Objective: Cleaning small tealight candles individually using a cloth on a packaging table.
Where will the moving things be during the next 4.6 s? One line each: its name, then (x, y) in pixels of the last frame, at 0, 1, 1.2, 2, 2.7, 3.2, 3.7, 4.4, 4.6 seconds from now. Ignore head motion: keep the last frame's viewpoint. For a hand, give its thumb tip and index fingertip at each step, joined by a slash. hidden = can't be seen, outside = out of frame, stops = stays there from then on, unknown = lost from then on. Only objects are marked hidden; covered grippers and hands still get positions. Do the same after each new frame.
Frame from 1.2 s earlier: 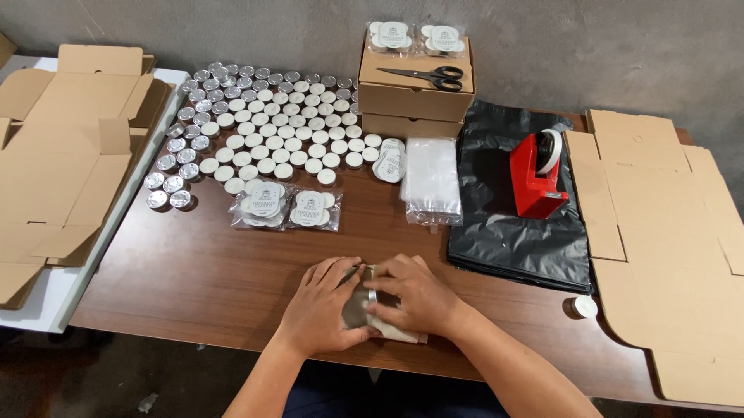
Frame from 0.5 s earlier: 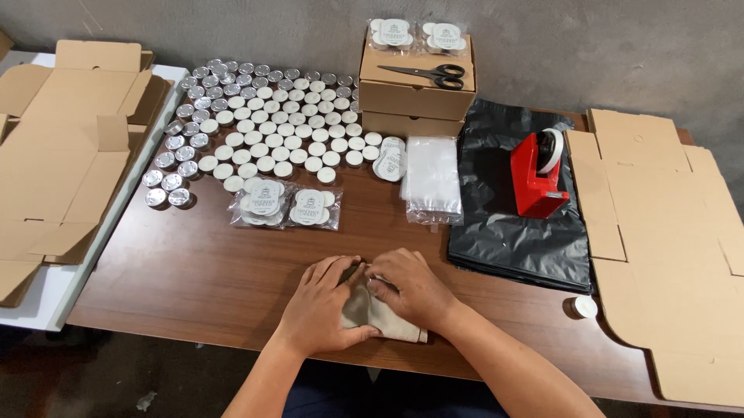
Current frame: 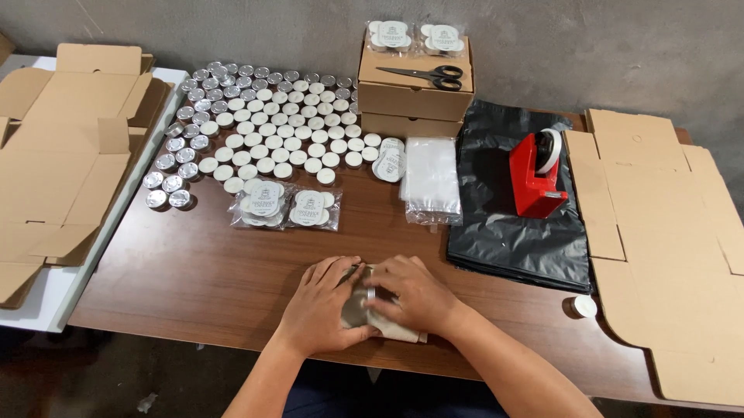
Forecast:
right hand: (365, 308)/(367, 289) (370, 315)/(368, 290) (368, 312)/(369, 288) (369, 297)/(364, 283) (368, 291)/(372, 288) (374, 305)/(366, 283) (369, 317)/(366, 299) (367, 311)/(374, 295) (378, 318)/(369, 302)

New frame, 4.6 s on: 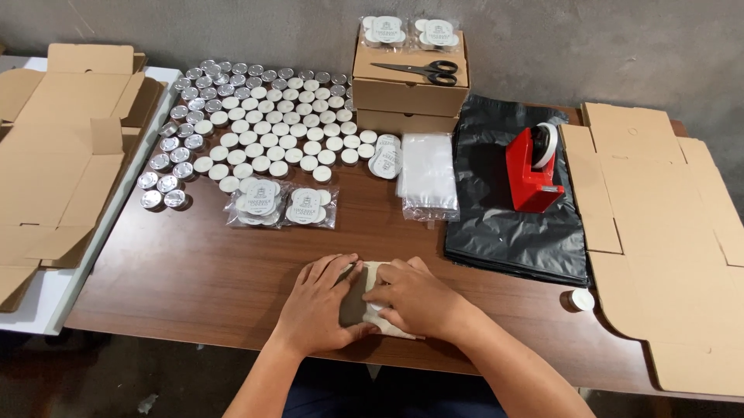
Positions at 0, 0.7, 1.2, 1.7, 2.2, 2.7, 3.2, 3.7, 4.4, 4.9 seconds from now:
white tealight candle in metal cup: (377, 304) (415, 316) (456, 305) (497, 287) (560, 295) stops
white tealight candle in metal cup: (349, 156) (349, 156) (349, 156) (349, 156) (349, 156) (349, 156) (349, 156) (347, 158) (373, 299) (376, 297)
right hand: (376, 315)/(368, 300) (413, 333)/(405, 324) (472, 306)/(445, 287) (484, 296)/(497, 283) (555, 307)/(562, 295) (558, 305)/(563, 294) (420, 268)/(420, 256) (357, 178)/(347, 164) (376, 309)/(363, 290) (380, 312)/(370, 294)

